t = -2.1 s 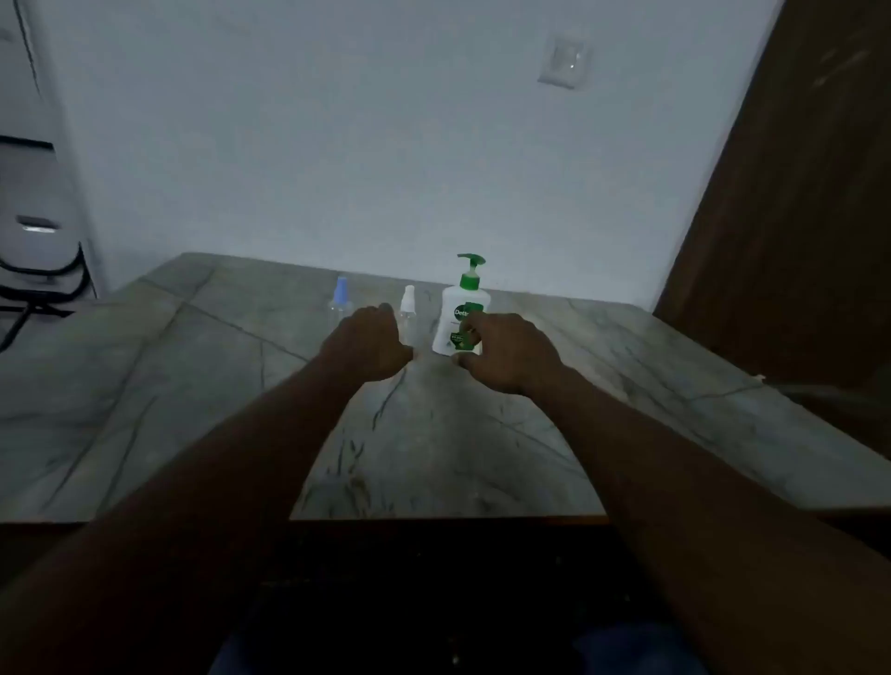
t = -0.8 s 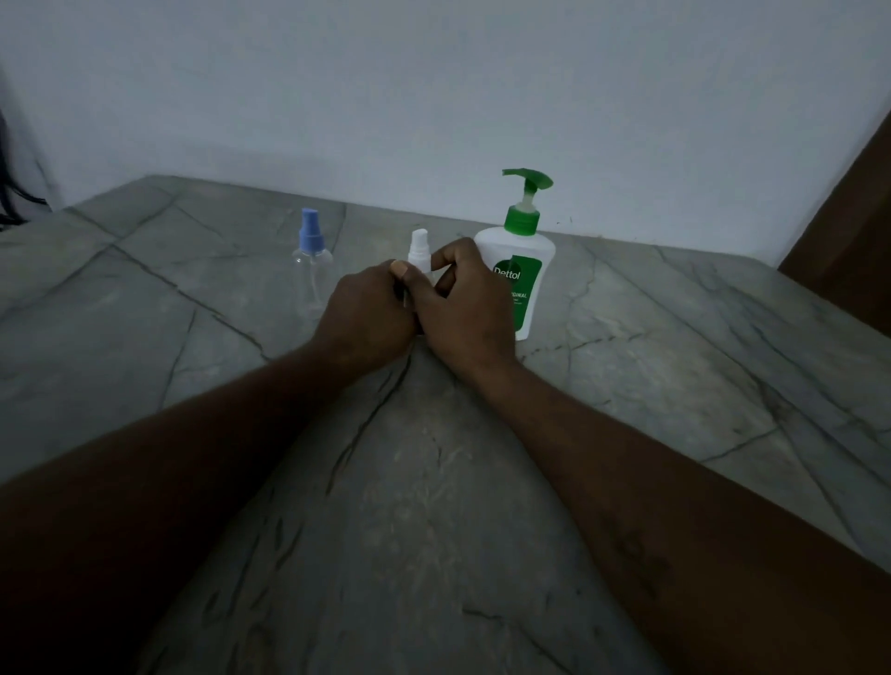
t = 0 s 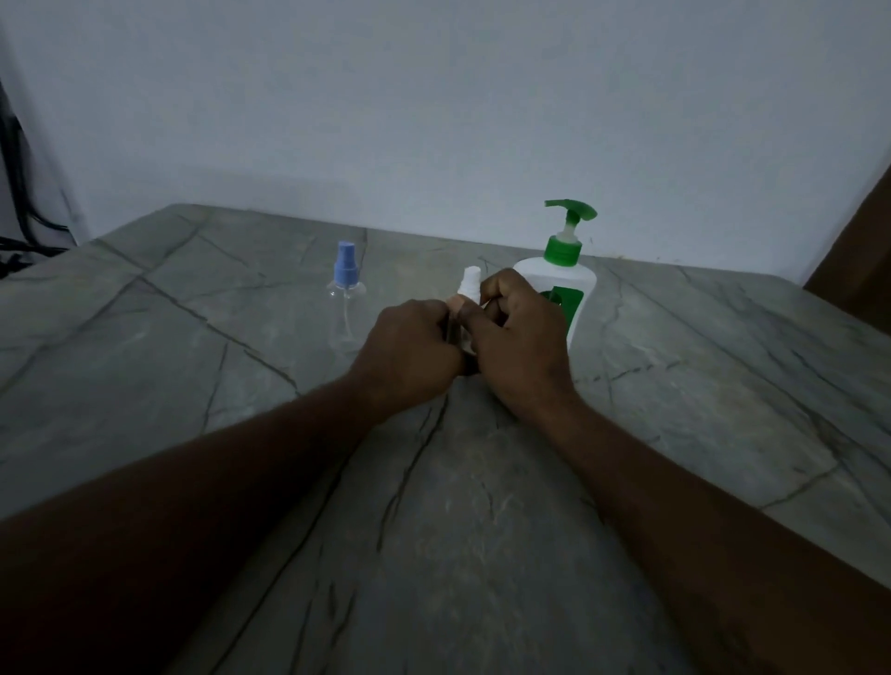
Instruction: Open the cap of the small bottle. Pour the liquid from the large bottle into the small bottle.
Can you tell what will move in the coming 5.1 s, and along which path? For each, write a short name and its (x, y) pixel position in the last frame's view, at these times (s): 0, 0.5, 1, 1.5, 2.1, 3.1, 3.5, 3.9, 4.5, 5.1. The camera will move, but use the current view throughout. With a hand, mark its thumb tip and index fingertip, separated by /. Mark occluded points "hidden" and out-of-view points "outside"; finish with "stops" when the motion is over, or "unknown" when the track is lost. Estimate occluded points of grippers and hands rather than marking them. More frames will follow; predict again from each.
small clear plastic bottle with sticker: (461, 334) (464, 342) (466, 343) (468, 342) (468, 341) (472, 337) (475, 338) (434, 314) (445, 317) (448, 304)
white spray cap with tube: (471, 284) (479, 292) (476, 292) (477, 292) (477, 291) (497, 271) (503, 264) (514, 249) (475, 346) (486, 350)
left hand: (470, 350)/(457, 337) (482, 365)/(468, 327) (482, 368)/(469, 331) (484, 364)/(474, 327) (483, 370)/(472, 347) (492, 370)/(473, 333) (491, 370)/(470, 337) (455, 334)/(435, 311) (458, 342)/(440, 317) (479, 320)/(447, 292)
right hand: (458, 299)/(478, 312) (454, 299)/(495, 291) (458, 300)/(490, 293) (469, 306)/(493, 279) (478, 296)/(482, 266) (483, 281)/(506, 254) (487, 270)/(512, 245) (503, 254)/(523, 231) (457, 355)/(461, 315) (569, 227)/(569, 236)

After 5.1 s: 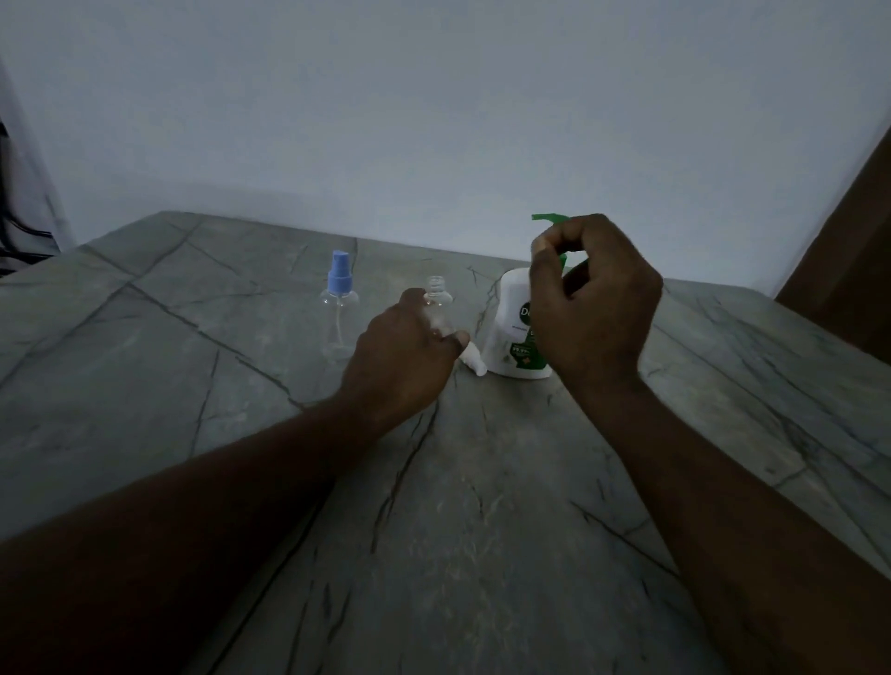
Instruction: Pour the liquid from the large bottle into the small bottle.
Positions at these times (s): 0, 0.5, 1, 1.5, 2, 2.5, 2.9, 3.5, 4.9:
small clear plastic bottle with sticker: (436, 312) (487, 250) (505, 246) (496, 241) stops
left hand: (466, 327)/(435, 300) (492, 257)/(477, 200) (490, 248)/(500, 217) (464, 200)/(492, 233) (470, 202)/(501, 255) (471, 210)/(487, 257) (466, 201)/(493, 266) (466, 201)/(486, 276) (457, 195)/(489, 275)
right hand: (551, 239)/(551, 247) (548, 144)/(559, 192) (507, 211)/(504, 213) (514, 217)/(503, 221) (511, 209)/(505, 225) (515, 224)/(501, 227) (512, 214)/(507, 221) (510, 208)/(508, 220) (517, 228)/(506, 229)

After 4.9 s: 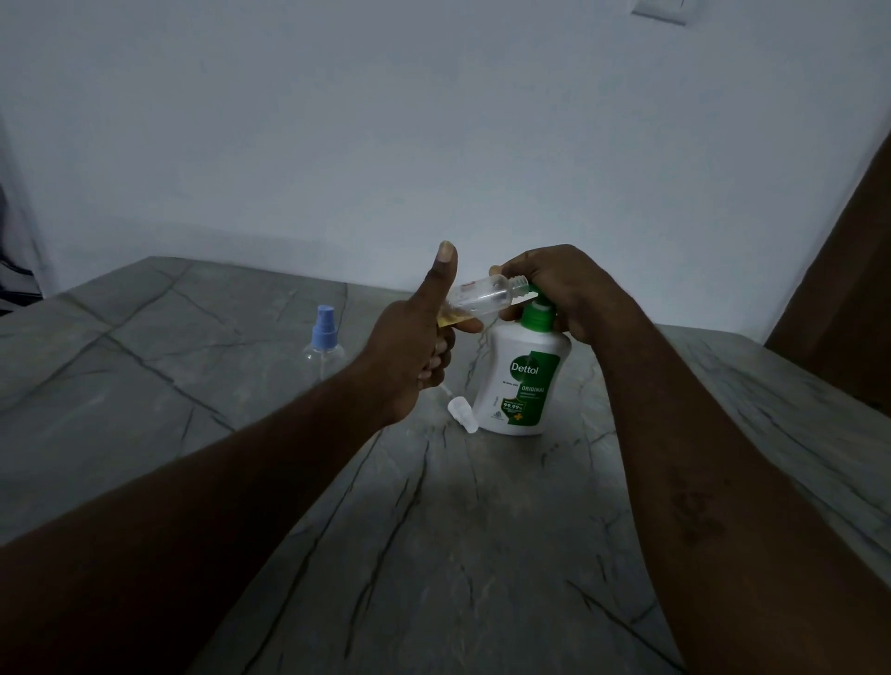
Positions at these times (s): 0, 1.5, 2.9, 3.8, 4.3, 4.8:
left hand: (446, 253)/(480, 331) (459, 255)/(482, 319) (460, 262)/(484, 331) (468, 321)/(486, 311) (471, 340)/(485, 315) (461, 336)/(476, 324)
right hand: (507, 282)/(496, 283) (507, 255)/(504, 267) (501, 272)/(492, 276) (499, 256)/(499, 270) (499, 264)/(496, 275) (497, 251)/(501, 271)

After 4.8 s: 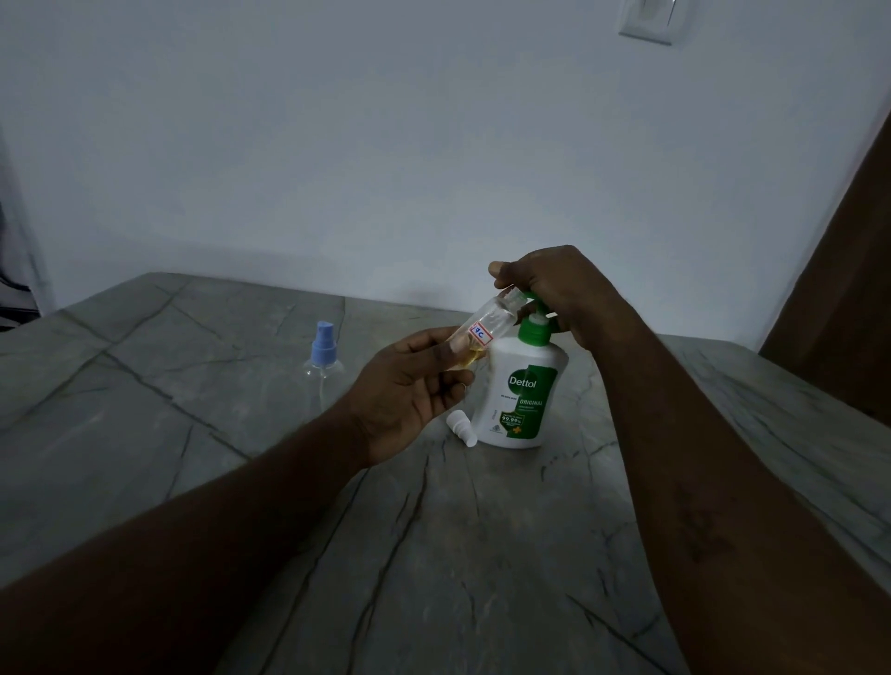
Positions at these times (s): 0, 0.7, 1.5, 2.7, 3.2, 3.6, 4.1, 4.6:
left hand: (458, 350)/(472, 338) (454, 345)/(469, 340) (450, 337)/(470, 342) (442, 321)/(469, 344) stops
right hand: (492, 266)/(496, 285) (492, 276)/(494, 294) (492, 279)/(491, 292) (490, 278)/(485, 292) (490, 282)/(485, 293) (488, 292)/(481, 302) (491, 297)/(483, 303) (478, 287)/(487, 300)

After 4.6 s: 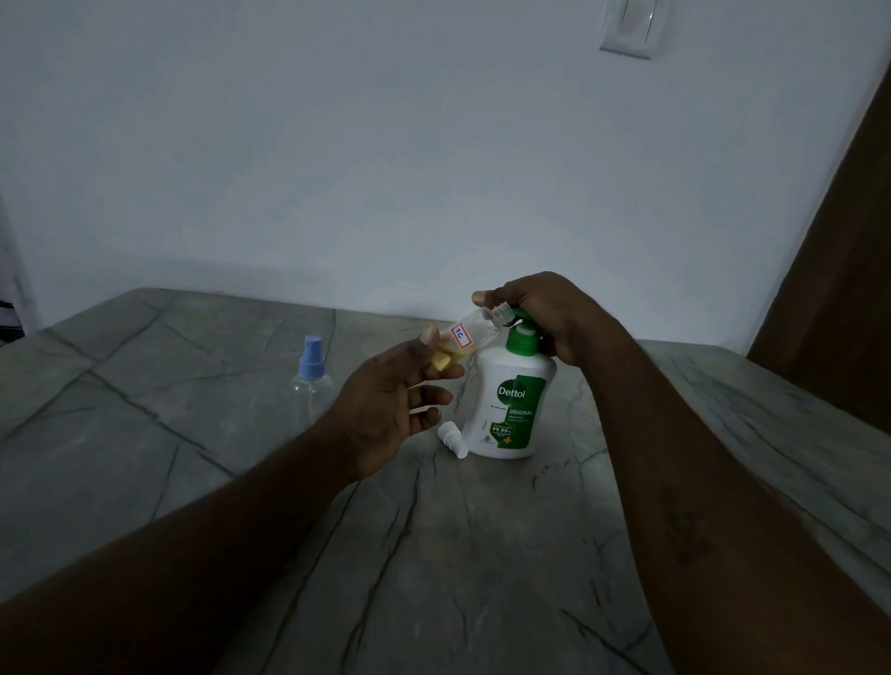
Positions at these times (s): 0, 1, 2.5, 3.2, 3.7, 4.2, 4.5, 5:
right hand: (466, 299)/(476, 311) (475, 292)/(481, 309) (474, 291)/(476, 307) (480, 291)/(475, 301) (482, 291)/(486, 300) (485, 290)/(487, 303) (488, 294)/(487, 304) (488, 298)/(479, 303)

